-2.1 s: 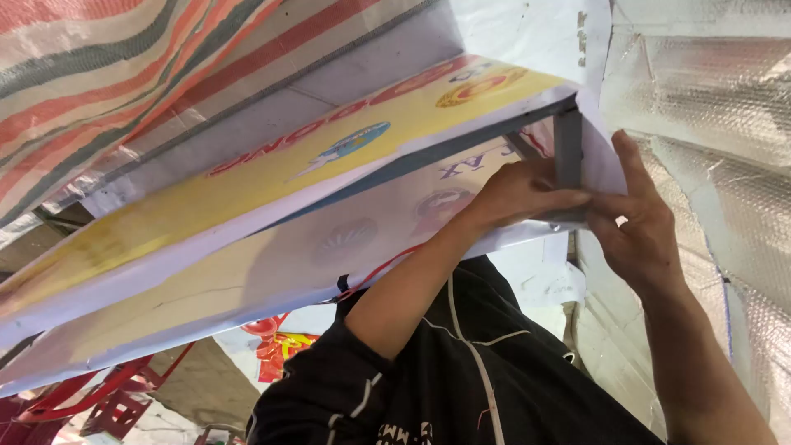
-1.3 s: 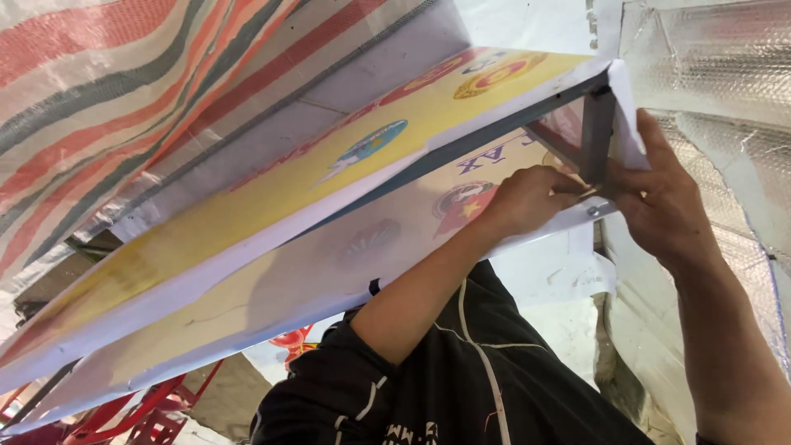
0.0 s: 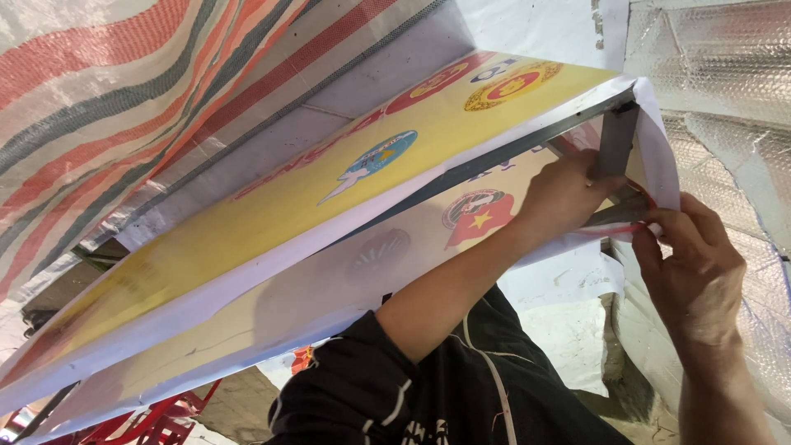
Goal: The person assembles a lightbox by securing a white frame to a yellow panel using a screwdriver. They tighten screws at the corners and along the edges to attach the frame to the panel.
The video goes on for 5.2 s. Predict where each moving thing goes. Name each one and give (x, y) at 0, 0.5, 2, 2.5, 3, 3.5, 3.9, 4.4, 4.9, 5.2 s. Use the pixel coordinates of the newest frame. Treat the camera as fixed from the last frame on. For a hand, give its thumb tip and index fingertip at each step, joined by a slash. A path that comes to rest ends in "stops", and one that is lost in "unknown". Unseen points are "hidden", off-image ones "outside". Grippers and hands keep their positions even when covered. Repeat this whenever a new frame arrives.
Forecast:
yellow and white banner-covered lightbox: (352, 230) (358, 234) (366, 227) (355, 232) (351, 232) (362, 225) (351, 230) (325, 262) (289, 297) (300, 300)
red electrical wire: (643, 198) (601, 261) (605, 262) (598, 253) (584, 234) (584, 239) (580, 238) (569, 215) (462, 266) (368, 271)
left hand: (619, 179)/(610, 181) (634, 180)/(620, 191) (647, 193)/(611, 195) (646, 191)/(609, 204) (635, 196)/(635, 195) (643, 205)/(640, 194) (633, 197)/(623, 200) (513, 251)/(511, 244) (377, 323)/(372, 325) (277, 323)/(285, 313)
right hand: (647, 226)/(645, 217) (661, 226)/(653, 222) (629, 211)/(684, 190) (664, 162)/(686, 176) (679, 203)/(731, 193) (599, 229)/(633, 206) (619, 244)/(651, 182) (648, 234)/(687, 194) (648, 235)/(692, 195) (652, 222)/(684, 174)

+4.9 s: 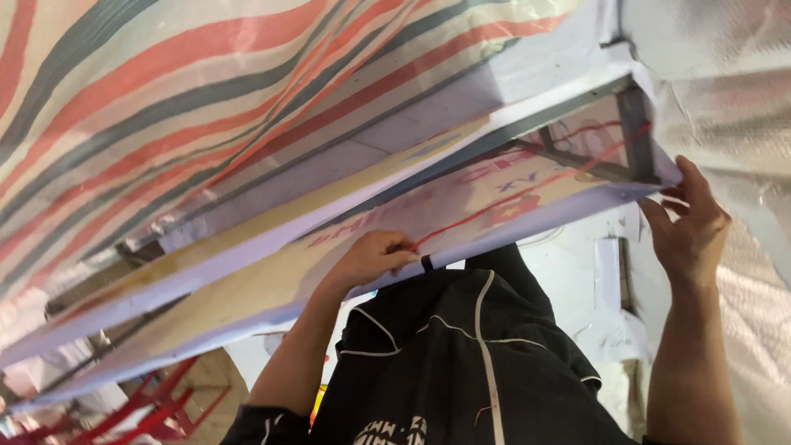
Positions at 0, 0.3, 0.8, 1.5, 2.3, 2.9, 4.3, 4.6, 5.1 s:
yellow and white banner-covered lightbox: (352, 216) (357, 228) (381, 223) (383, 212) (373, 221) (373, 228) (375, 223) (374, 216) (380, 205)
red electrical wire: (494, 206) (410, 227) (424, 199) stops
left hand: (417, 257)/(411, 262) (326, 265)/(332, 260) (429, 195)/(422, 170) (597, 86)/(614, 73) (474, 146)/(470, 128) (478, 158)/(481, 133) (499, 139)/(525, 111) (514, 135)/(545, 107) (623, 82)/(631, 67)
right hand: (649, 199)/(681, 159) (653, 194)/(675, 149) (668, 163)/(694, 119) (661, 66)/(642, 59) (586, 112)/(578, 60) (528, 139)/(526, 123) (640, 74)/(647, 70) (658, 81)/(662, 92) (650, 84)/(651, 85)

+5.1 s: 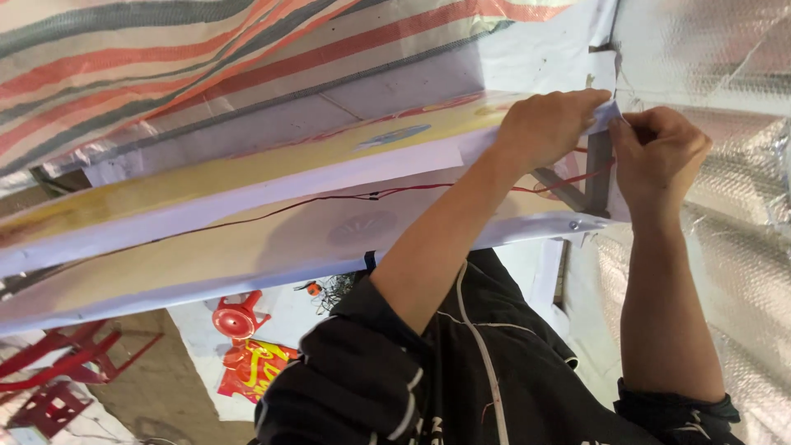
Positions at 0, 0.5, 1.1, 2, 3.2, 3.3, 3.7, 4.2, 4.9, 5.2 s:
yellow and white banner-covered lightbox: (321, 201) (325, 201) (325, 198) (334, 193) (331, 185) (334, 186) (338, 191) (334, 186) (329, 192) (318, 193)
left hand: (594, 116)/(605, 100) (593, 137)/(615, 107) (566, 130)/(608, 115) (589, 115)/(597, 110) (576, 127)/(604, 129) (587, 156)/(604, 153) (588, 154)/(602, 156) (579, 163)/(599, 154) (584, 174)/(601, 153) (608, 175)/(588, 162)
right hand: (619, 123)/(620, 123) (612, 113)/(628, 154) (617, 141)/(615, 147) (684, 200)/(688, 185) (571, 187)/(599, 165) (571, 186)/(601, 162) (601, 230)/(619, 206) (600, 210)/(608, 208) (602, 196)/(598, 205) (595, 223)/(606, 206)

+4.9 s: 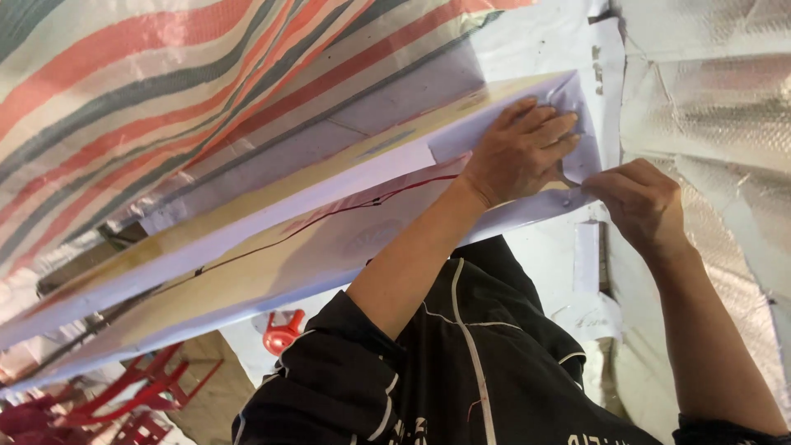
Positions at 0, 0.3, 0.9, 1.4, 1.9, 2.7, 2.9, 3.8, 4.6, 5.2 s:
left hand: (564, 161)/(575, 138) (584, 159)/(562, 149) (581, 160)/(568, 143) (581, 178)/(569, 145) (566, 160)/(570, 140) (519, 212)/(506, 209) (525, 204)/(507, 213) (555, 205)/(550, 197) (509, 222)/(515, 185) (536, 197)/(534, 193)
right hand: (590, 179)/(587, 189) (589, 208)/(596, 189) (595, 185)/(596, 189) (602, 180)/(604, 168) (586, 184)/(603, 177) (585, 179)/(605, 180) (585, 180)/(604, 181) (579, 212)/(588, 184) (586, 185)/(591, 189) (577, 182)/(584, 183)

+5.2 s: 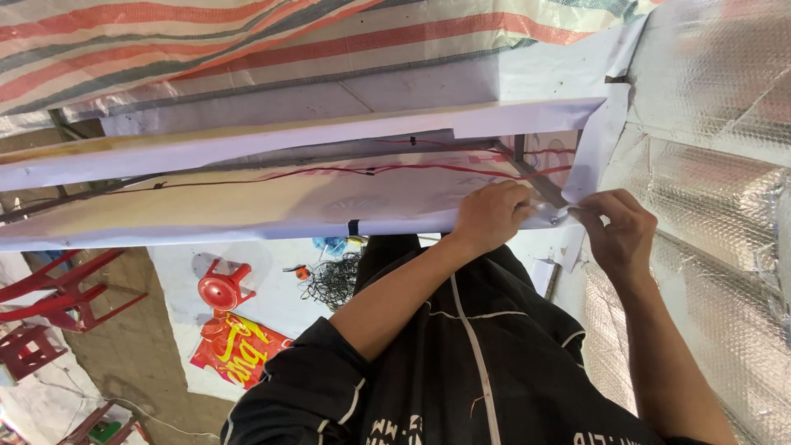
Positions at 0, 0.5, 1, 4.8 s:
yellow and white banner-covered lightbox: (315, 176) (308, 183) (293, 194) (334, 189)
left hand: (531, 208)/(529, 205) (516, 233)/(518, 194) (319, 237)/(305, 219) (550, 208)/(569, 210)
right hand: (572, 205)/(578, 207) (567, 205)/(577, 195) (409, 228)/(411, 211) outside

